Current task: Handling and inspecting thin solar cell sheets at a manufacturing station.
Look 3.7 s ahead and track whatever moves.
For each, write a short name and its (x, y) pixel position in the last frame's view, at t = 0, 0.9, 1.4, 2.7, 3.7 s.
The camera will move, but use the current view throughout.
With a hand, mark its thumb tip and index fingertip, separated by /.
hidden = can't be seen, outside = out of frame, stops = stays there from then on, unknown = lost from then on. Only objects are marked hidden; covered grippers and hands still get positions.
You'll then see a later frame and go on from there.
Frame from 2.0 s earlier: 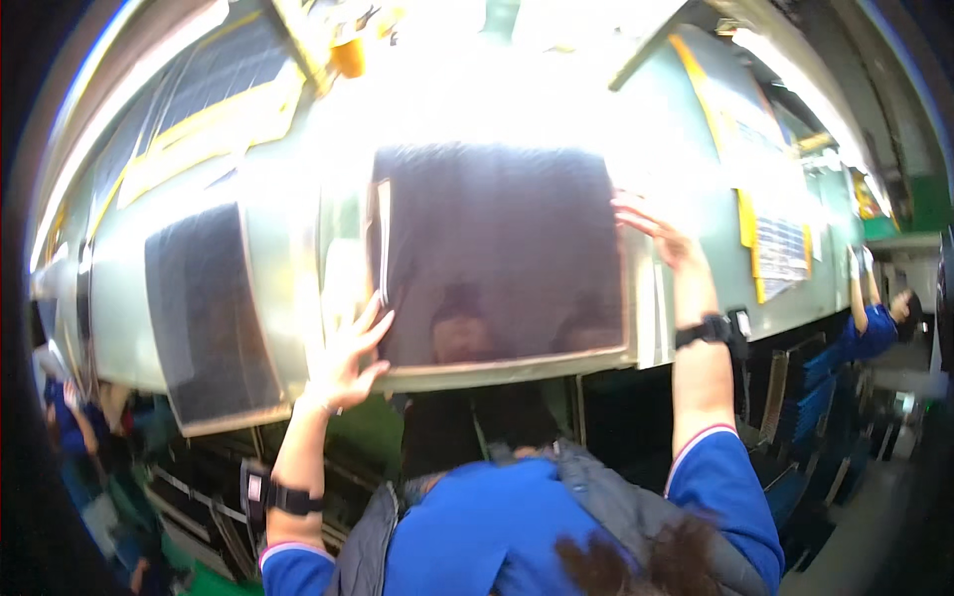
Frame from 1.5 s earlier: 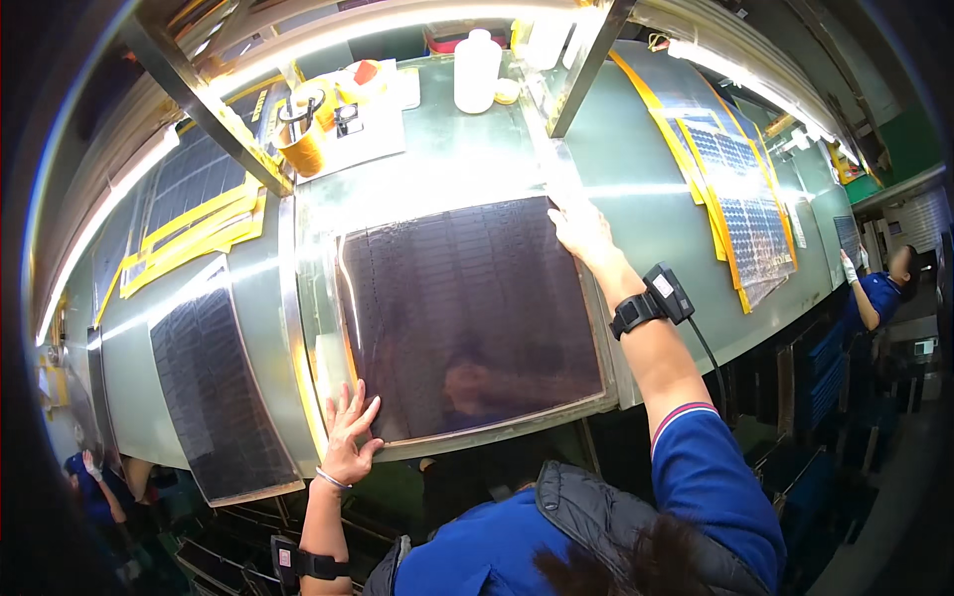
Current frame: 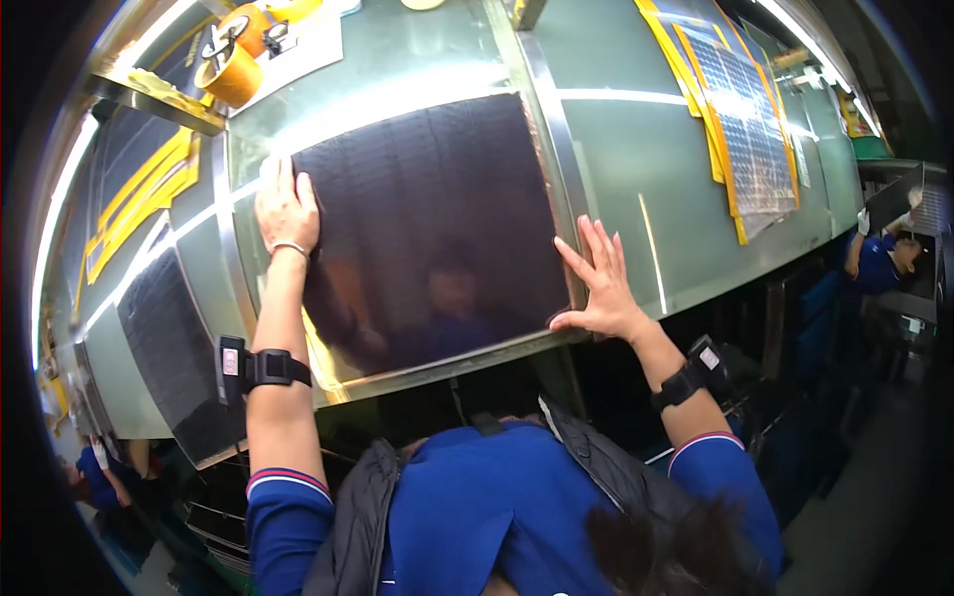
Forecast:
dark panel with clear film overlay: (429, 231) (429, 231) (395, 283) hidden hidden
left hand: (303, 176)/(284, 154) (360, 378)/(319, 341) (299, 446)/(297, 429) (280, 424)/(272, 401) (483, 314)/(522, 285)
right hand: (552, 325)/(560, 242) (547, 352)/(565, 283) (567, 326)/(547, 329) (454, 394)/(468, 364) (558, 514)/(552, 512)

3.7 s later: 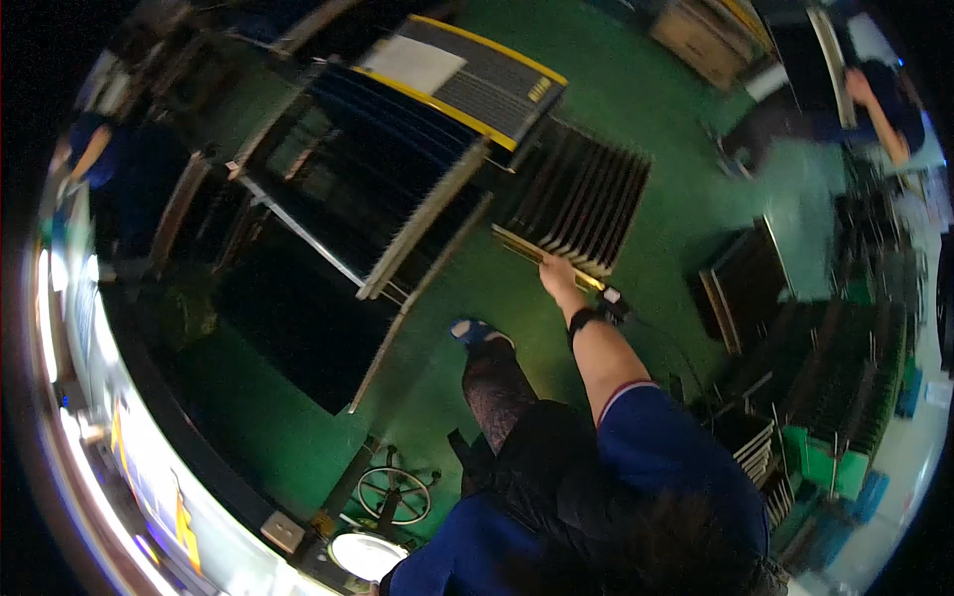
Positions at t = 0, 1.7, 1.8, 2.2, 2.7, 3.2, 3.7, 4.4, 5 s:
glossy black copper-edged panel: (555, 250) (161, 160) (145, 365) outside outside outside (365, 592) outside outside
left hand: (360, 576)/(325, 588) (452, 522)/(440, 518) (461, 558)/(451, 557) outside outside outside outside outside outside
right hand: (543, 264)/(545, 273) (306, 277)/(304, 247) (262, 420)/(258, 411) outside outside outside outside outside outside

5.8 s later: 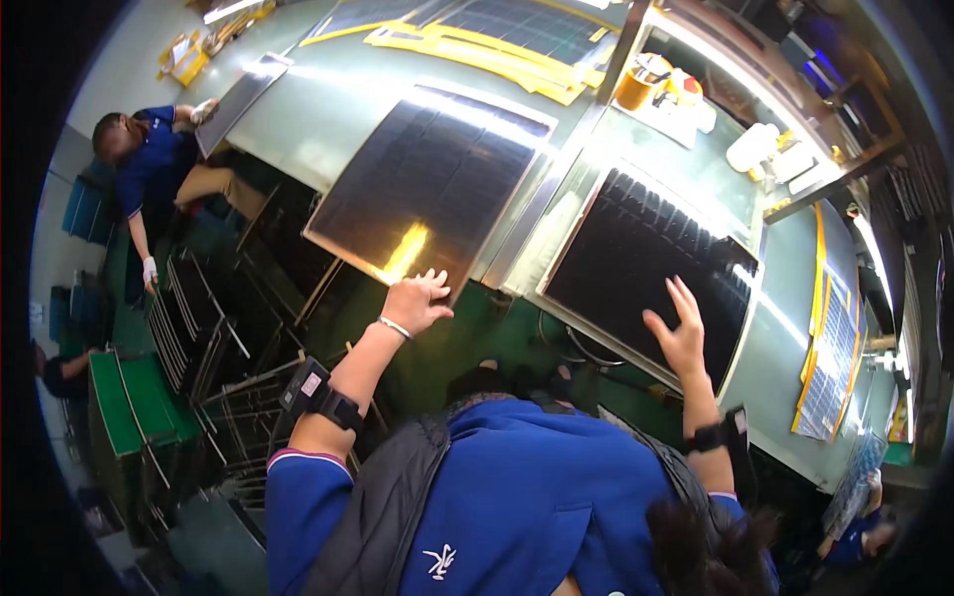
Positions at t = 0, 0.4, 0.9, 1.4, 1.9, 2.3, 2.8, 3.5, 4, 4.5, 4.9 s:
clear patterned film sheet: (428, 186) (427, 190) (422, 180) (400, 139) (562, 229) (578, 297) (651, 282) stops
left hand: (450, 316)/(446, 290) (461, 299)/(455, 277) (448, 301)/(449, 292) (471, 233)/(463, 209) (395, 240)/(435, 250) (454, 311)/(460, 315) (548, 277)/(568, 251) (541, 297)/(569, 255) stops
right hand: (646, 319)/(669, 283) (499, 197)/(485, 175) (509, 243)/(483, 204) (458, 77)/(444, 85) (553, 317)/(532, 298) (663, 410)/(657, 413) (734, 356)/(737, 349) (736, 358)/(739, 350) unknown

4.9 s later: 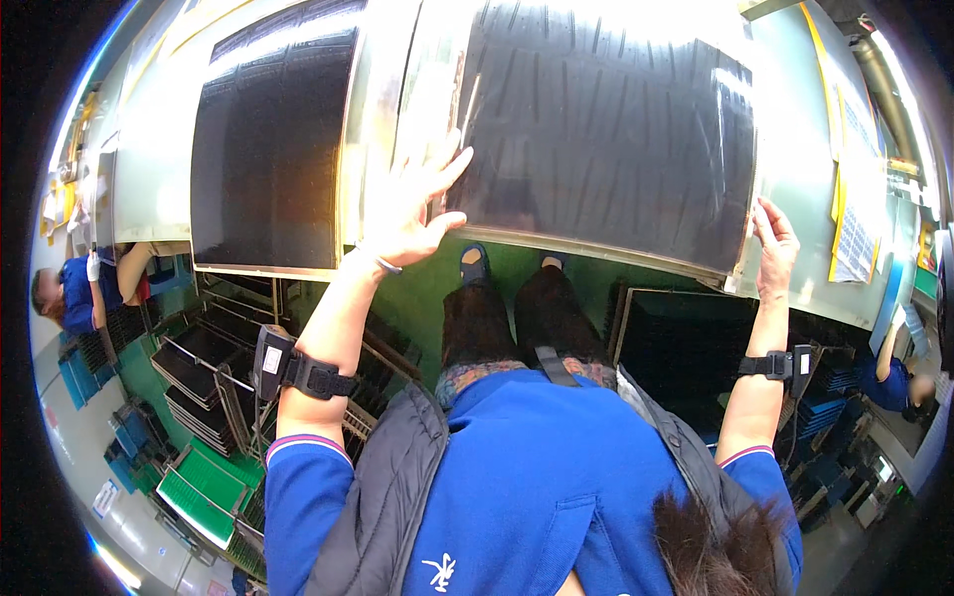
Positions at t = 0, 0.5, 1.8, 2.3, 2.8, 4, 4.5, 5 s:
glossy black copper-edged panel: (608, 131) (608, 131) (608, 131) (608, 131) (608, 131) (627, 168) (705, 41) (645, 126)
glossy black copper-edged panel: (273, 142) (273, 142) (273, 142) (273, 142) (273, 142) (273, 142) (269, 134) (148, 179)
clear patterned film sheet: (608, 134) (606, 132) (606, 132) (606, 132) (606, 132) (614, 167) hidden hidden
left hand: (459, 219)/(472, 151) (453, 212)/(469, 142) (439, 224)/(438, 151) (510, 15)/outside (493, 3)/outside (485, 259)/(460, 208) (344, 279)/(322, 229) (107, 417)/(94, 401)
right hand: (758, 212)/(759, 199) (779, 218)/(777, 187) (742, 79)/(747, 59) (728, 91)/(751, 75) (713, 271)/(748, 195) (721, 303)/(717, 287) (888, 123)/(880, 123) (602, 207)/(616, 154)

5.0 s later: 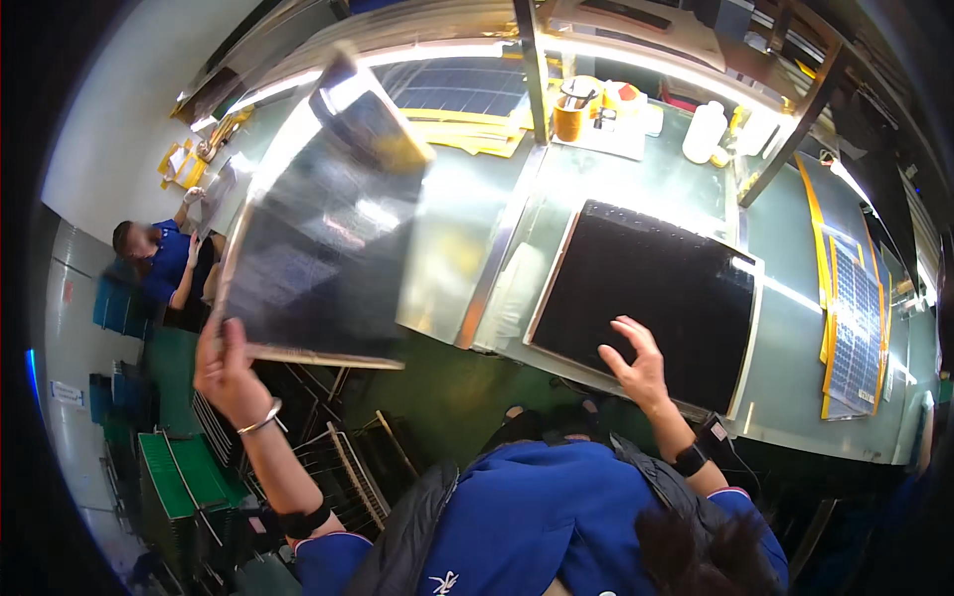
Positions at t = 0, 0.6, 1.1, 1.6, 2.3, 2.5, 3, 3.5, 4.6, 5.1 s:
glossy black copper-edged panel: (325, 231) (461, 278) (436, 290) (431, 299) (434, 305) (435, 305) (443, 294) (566, 354) outside outside
clear patterned film sheet: (325, 231) (459, 279) (437, 290) (433, 298) (436, 304) (437, 303) (441, 280) (520, 286) hidden hidden
left hand: (232, 323)/(226, 309) (353, 326)/(352, 319) (469, 416)/(466, 387) (458, 409)/(456, 388) (466, 428)/(476, 406) (466, 423)/(478, 405) (465, 356)/(463, 354) (427, 278)/(432, 285) (757, 434)/(772, 416) (792, 451)/(806, 436)
right hand: (604, 353)/(617, 319) (519, 326)/(516, 320) (487, 346)/(490, 333) (480, 355)/(483, 340) (486, 367)/(488, 356) (486, 369)/(489, 358) (504, 333)/(498, 342) (602, 410)/(601, 388) outside outside

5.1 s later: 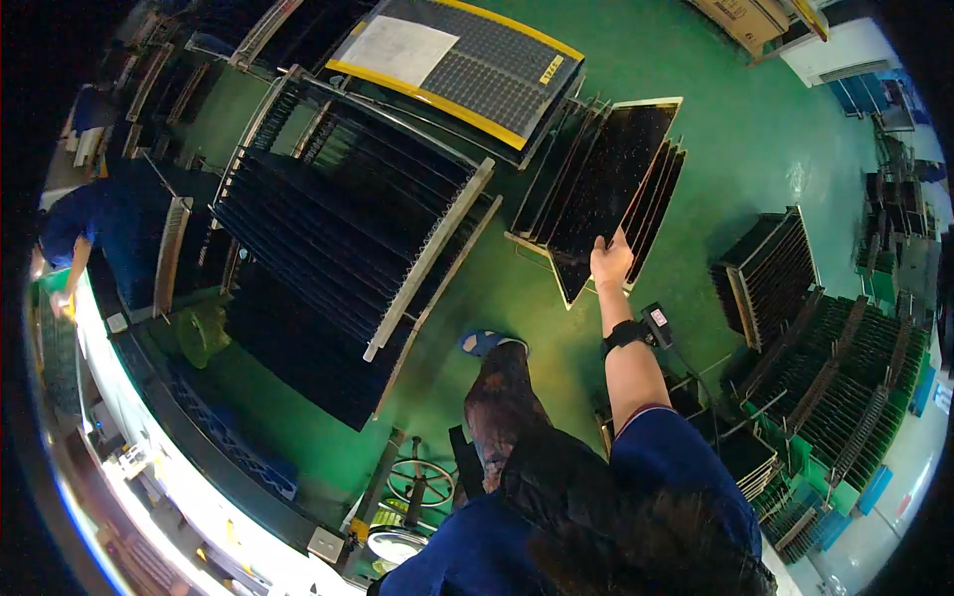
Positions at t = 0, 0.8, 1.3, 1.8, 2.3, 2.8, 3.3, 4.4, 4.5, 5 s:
glossy black copper-edged panel: (614, 194) (605, 169) (612, 191) hidden hidden hidden hidden hidden hidden hidden
left hand: (281, 585)/(272, 583) (285, 586)/(275, 584) (291, 595)/(280, 594) outside outside outside outside outside outside unknown
right hand: (602, 235)/(621, 216) (596, 200)/(604, 191) (610, 177)/(647, 173) (457, 419)/(451, 407) (323, 544)/(320, 531) (315, 568)/(310, 564) (310, 560)/(305, 558) (306, 571)/(303, 564) stops

